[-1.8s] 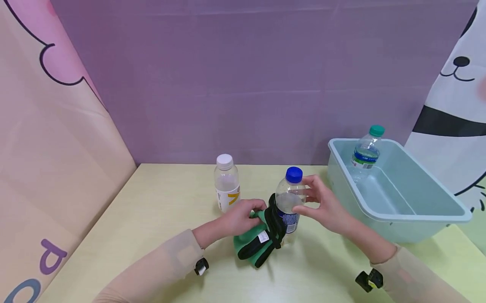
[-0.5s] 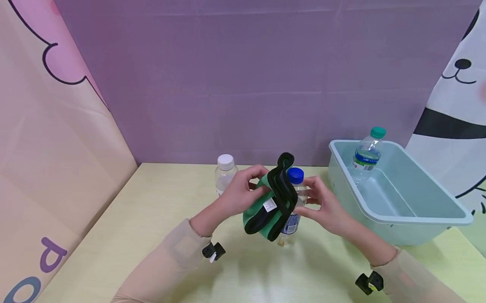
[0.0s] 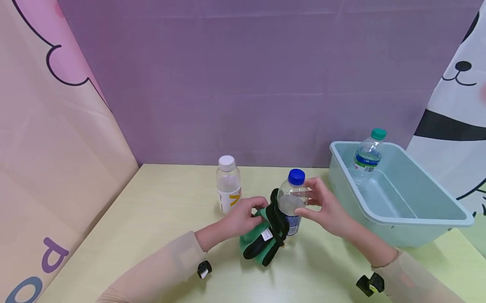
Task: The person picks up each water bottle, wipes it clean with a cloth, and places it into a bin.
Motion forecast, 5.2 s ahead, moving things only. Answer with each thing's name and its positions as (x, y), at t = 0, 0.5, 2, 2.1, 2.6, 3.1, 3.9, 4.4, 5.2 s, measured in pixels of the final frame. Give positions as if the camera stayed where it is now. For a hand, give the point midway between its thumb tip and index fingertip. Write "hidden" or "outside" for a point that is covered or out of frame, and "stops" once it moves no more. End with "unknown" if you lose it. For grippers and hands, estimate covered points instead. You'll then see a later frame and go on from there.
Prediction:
green cloth with black trim: (266, 229) (268, 218) (249, 212) (249, 212) (246, 212) (246, 211) (254, 199) (270, 202) (263, 232)
left hand: (258, 214) (261, 205) (239, 199) (239, 199) (237, 199) (237, 198) (245, 186) (262, 187) (258, 215)

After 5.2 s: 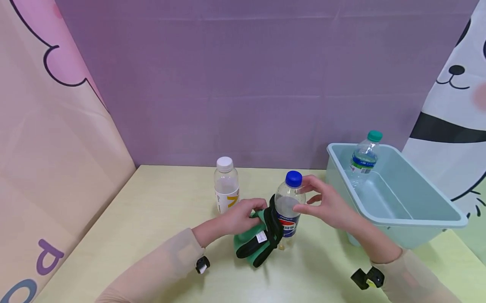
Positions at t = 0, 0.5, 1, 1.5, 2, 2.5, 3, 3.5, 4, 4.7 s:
green cloth with black trim: (260, 233) (265, 218) (269, 203) (265, 214) (258, 241) (266, 214) (270, 202) (265, 218) (261, 235) (266, 207)
left hand: (256, 216) (258, 204) (263, 186) (258, 199) (255, 223) (259, 200) (264, 186) (258, 203) (256, 219) (259, 192)

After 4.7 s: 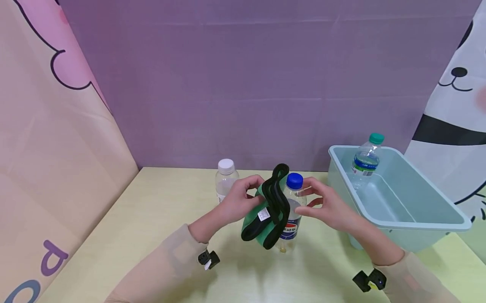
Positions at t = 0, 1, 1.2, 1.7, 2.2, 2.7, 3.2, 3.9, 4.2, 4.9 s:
green cloth with black trim: (267, 209) (263, 235) (262, 234) (253, 228) (245, 218) (242, 217) (242, 216) (245, 216) (250, 207) (266, 208)
left hand: (260, 193) (258, 218) (257, 218) (245, 213) (235, 204) (231, 203) (231, 202) (234, 201) (240, 192) (261, 192)

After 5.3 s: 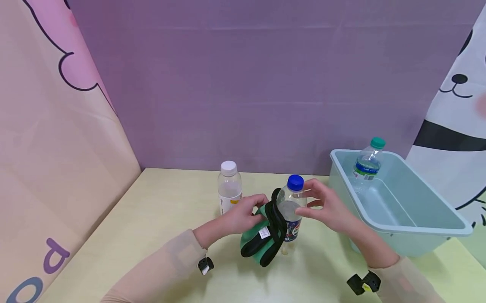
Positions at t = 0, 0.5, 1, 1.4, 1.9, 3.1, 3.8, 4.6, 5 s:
green cloth with black trim: (265, 230) (261, 239) (267, 210) (271, 206) (266, 231) (274, 204) (264, 232) (268, 219) (269, 209)
left hand: (259, 213) (259, 221) (262, 194) (266, 189) (260, 214) (267, 186) (260, 216) (261, 203) (261, 194)

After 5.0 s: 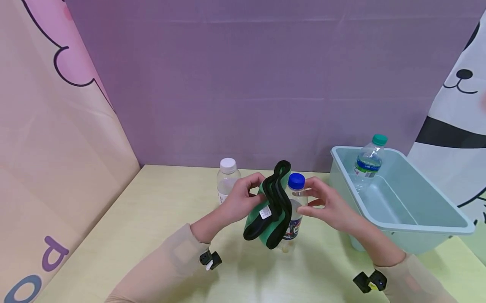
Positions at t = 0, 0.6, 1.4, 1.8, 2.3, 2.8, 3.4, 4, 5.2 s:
green cloth with black trim: (269, 207) (252, 218) (245, 216) (245, 216) (244, 217) (243, 216) (248, 215) (266, 205) (263, 223)
left hand: (261, 192) (243, 202) (235, 201) (235, 202) (234, 202) (233, 202) (239, 199) (260, 188) (259, 206)

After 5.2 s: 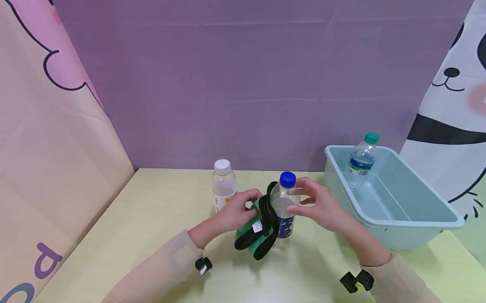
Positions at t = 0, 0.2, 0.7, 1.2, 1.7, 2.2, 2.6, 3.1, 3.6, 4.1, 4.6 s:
green cloth with black trim: (259, 223) (261, 210) (261, 210) (256, 238) (260, 222) (264, 204) (263, 208) (256, 238) (258, 233) (262, 206) (264, 204)
left hand: (254, 207) (255, 195) (256, 194) (254, 220) (255, 206) (258, 188) (256, 193) (253, 220) (254, 217) (256, 190) (258, 188)

